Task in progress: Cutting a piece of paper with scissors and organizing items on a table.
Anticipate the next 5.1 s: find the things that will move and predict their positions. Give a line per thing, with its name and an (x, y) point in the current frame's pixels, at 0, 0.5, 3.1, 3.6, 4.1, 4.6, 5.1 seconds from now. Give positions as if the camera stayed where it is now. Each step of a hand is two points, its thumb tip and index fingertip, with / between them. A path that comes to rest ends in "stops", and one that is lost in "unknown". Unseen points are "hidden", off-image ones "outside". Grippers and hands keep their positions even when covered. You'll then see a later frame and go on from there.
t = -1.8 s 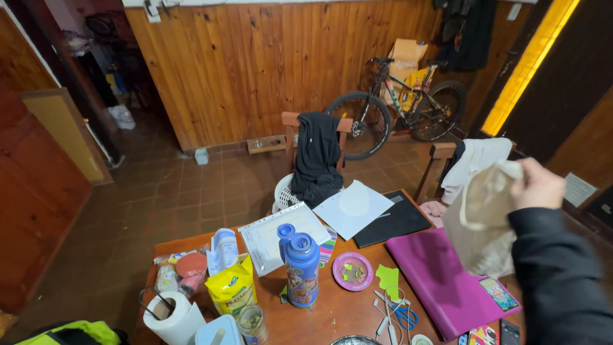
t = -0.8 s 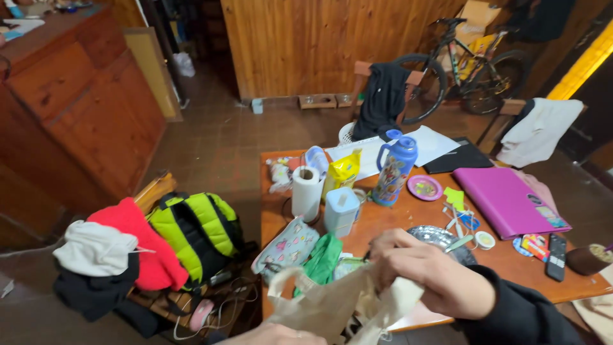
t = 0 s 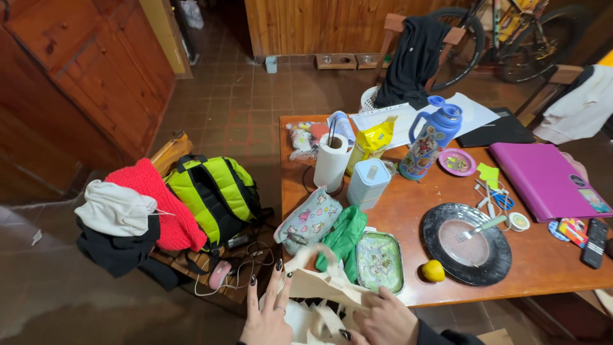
cream canvas tote bag: (321, 305) (312, 295) hidden hidden (302, 250) (296, 270) (288, 261)
clear plastic bag of thread spools: (306, 138) (306, 138) (298, 139) (274, 129) (283, 143) (308, 217) hidden
right hand: (350, 337)/(360, 318) (327, 303)/(317, 274) (293, 156)/(285, 146) (283, 138)/(287, 130) (316, 141)/(305, 135) (330, 227)/(317, 229) (296, 283)/(303, 278)

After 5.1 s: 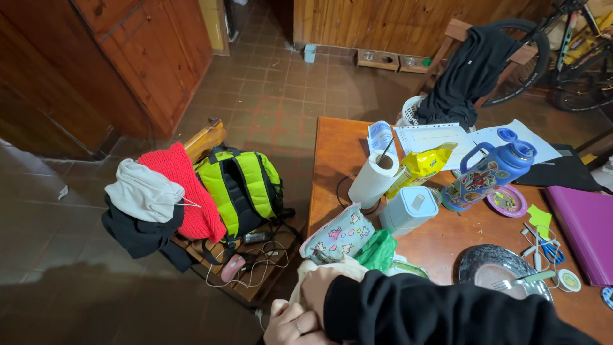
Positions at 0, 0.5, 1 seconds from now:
cream canvas tote bag: (321, 286) (324, 290) (329, 304)
left hand: (327, 341)/outside (322, 341)/(325, 340) (296, 335)/(297, 326)
right hand: (323, 308)/(331, 303) (334, 344)/(307, 320) (343, 317)/(328, 292)

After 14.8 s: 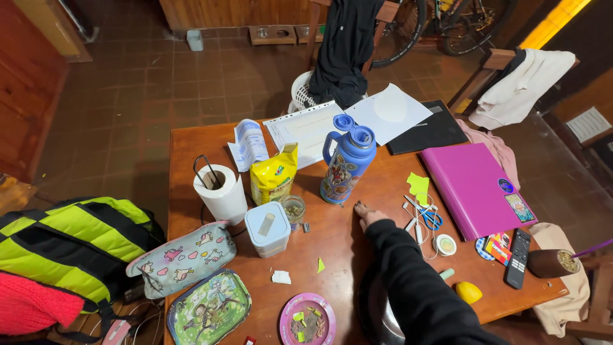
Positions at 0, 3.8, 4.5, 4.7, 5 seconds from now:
right hand: (363, 221)/(355, 208) (317, 301)/(309, 288) (312, 299)/(312, 293) (320, 296)/(316, 292) (313, 316)/(304, 305)

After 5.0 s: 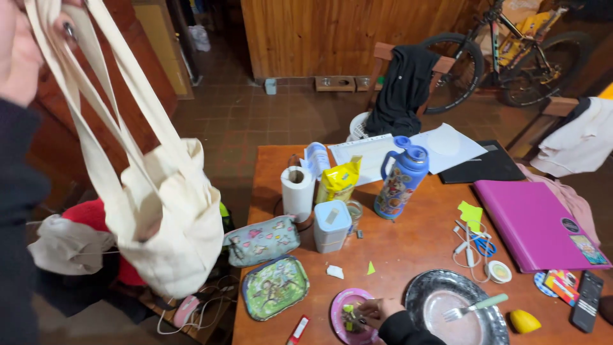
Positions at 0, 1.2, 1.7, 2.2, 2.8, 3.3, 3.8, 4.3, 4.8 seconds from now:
cream canvas tote bag: (168, 222) (289, 137) stops
small green paper triangle: (371, 268) (371, 268) (369, 259) (362, 288) hidden hidden hidden hidden hidden
small white paper scrap: (335, 271) (335, 271) (337, 262) (336, 274) (353, 297) stops
left hand: outside/(51, 10) (261, 133)/(263, 129) (333, 268)/(338, 254) (334, 270)/(334, 262) (319, 270)/(314, 266) (322, 258)/(314, 250) (323, 250)/(320, 247) (326, 262)/(319, 252) (328, 257)/(326, 256)
right hand: (366, 318)/(358, 307) (369, 322)/(365, 306) (371, 265)/(376, 251) (367, 288)/(371, 290) (379, 273)/(386, 266) (377, 267)/(381, 265) (350, 296)/(350, 292) (353, 303)/(356, 299) (368, 307)/(370, 303)

